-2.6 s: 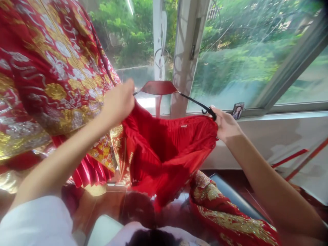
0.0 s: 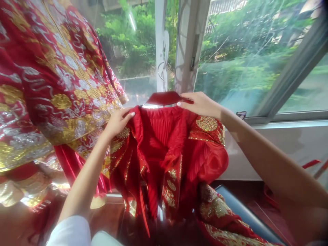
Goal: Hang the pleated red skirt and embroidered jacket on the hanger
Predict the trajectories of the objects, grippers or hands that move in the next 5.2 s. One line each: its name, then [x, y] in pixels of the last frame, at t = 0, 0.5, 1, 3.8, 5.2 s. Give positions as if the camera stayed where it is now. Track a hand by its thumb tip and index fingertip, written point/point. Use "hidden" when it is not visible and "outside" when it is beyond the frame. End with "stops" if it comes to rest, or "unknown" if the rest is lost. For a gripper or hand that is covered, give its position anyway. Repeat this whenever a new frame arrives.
red pleated skirt with gold embroidery: [165, 154] [170, 149] [170, 152] [165, 153] [163, 158]
left hand: [135, 113]/[137, 110] [134, 104]/[133, 113] [136, 109]/[128, 117] [191, 99]/[185, 97] [138, 108]/[129, 117]
right hand: [176, 104]/[176, 103] [187, 106]/[182, 102] [207, 102]/[207, 111] unknown

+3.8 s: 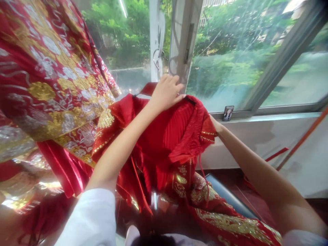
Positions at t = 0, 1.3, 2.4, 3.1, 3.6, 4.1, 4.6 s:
red pleated skirt with gold embroidery: [159, 147] [157, 151] [162, 147] [159, 150] [164, 147] [162, 142] [160, 139]
red-brown clip hanger: [150, 90] [159, 90] stops
left hand: [184, 92]/[178, 89] [130, 101]/[121, 111] [121, 108]/[125, 112] [132, 104]/[130, 106] [129, 128]/[121, 118] [136, 147]/[135, 149] [156, 150]/[154, 154]

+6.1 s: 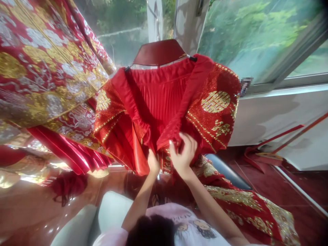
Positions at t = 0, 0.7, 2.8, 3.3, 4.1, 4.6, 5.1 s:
red pleated skirt with gold embroidery: [164, 116] [166, 117] [164, 116] [165, 115] [160, 116] [160, 121] [159, 122]
left hand: [155, 153]/[153, 148] [157, 162]/[158, 160] [152, 153]/[151, 150] unknown
right hand: [171, 143]/[175, 138] [157, 163]/[155, 162] [157, 147]/[156, 151] [159, 136]/[156, 139] [191, 154]/[182, 147] [168, 125]/[166, 126] [170, 126]/[167, 128]

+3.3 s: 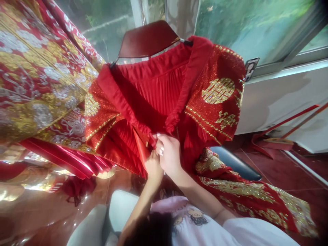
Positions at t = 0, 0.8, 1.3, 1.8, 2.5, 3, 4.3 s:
red pleated skirt with gold embroidery: [161, 113] [157, 114] [157, 119] [156, 122] [154, 124] [153, 124] [162, 120]
right hand: [157, 137]/[154, 141] [193, 154]/[183, 147] [166, 124]/[164, 125] [168, 126]/[166, 127] [176, 111]/[175, 113] unknown

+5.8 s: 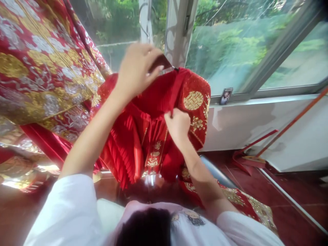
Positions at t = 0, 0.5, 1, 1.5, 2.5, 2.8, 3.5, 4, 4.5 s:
red-brown clip hanger: [160, 63] [142, 64] [149, 64] stops
left hand: [159, 69]/[161, 58] [182, 69]/[179, 74] [151, 122]/[146, 127] [149, 128]/[143, 135] [139, 125]/[142, 124] [138, 129]/[141, 128] [150, 81]/[151, 85] [116, 71]/[105, 85] [134, 119]/[135, 119]
right hand: [168, 113]/[168, 116] [163, 123]/[161, 120] [167, 102]/[170, 107] [157, 114]/[163, 115] [165, 100]/[168, 98] [175, 82]/[175, 83] [179, 75]/[180, 80] [173, 79]/[183, 80] [158, 117]/[153, 118]

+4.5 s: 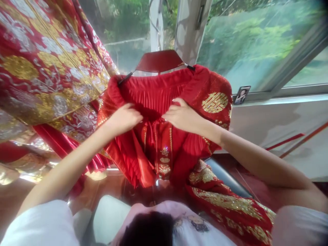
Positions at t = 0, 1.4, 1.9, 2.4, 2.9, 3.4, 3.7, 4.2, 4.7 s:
red pleated skirt with gold embroidery: [163, 126] [164, 121] [165, 120] [164, 120] stops
left hand: [141, 121]/[142, 120] [150, 151]/[157, 153] [154, 138]/[155, 142] [156, 142]/[156, 144] [152, 142]/[153, 145] [155, 144]/[156, 148] [155, 143]/[157, 147] stops
right hand: [166, 119]/[161, 120] [155, 142]/[156, 146] [156, 147]/[153, 149] [157, 148]/[152, 147] [156, 141]/[152, 140] [155, 144]/[160, 133] [157, 143]/[156, 143] [160, 143]/[158, 137] [161, 138]/[161, 142]

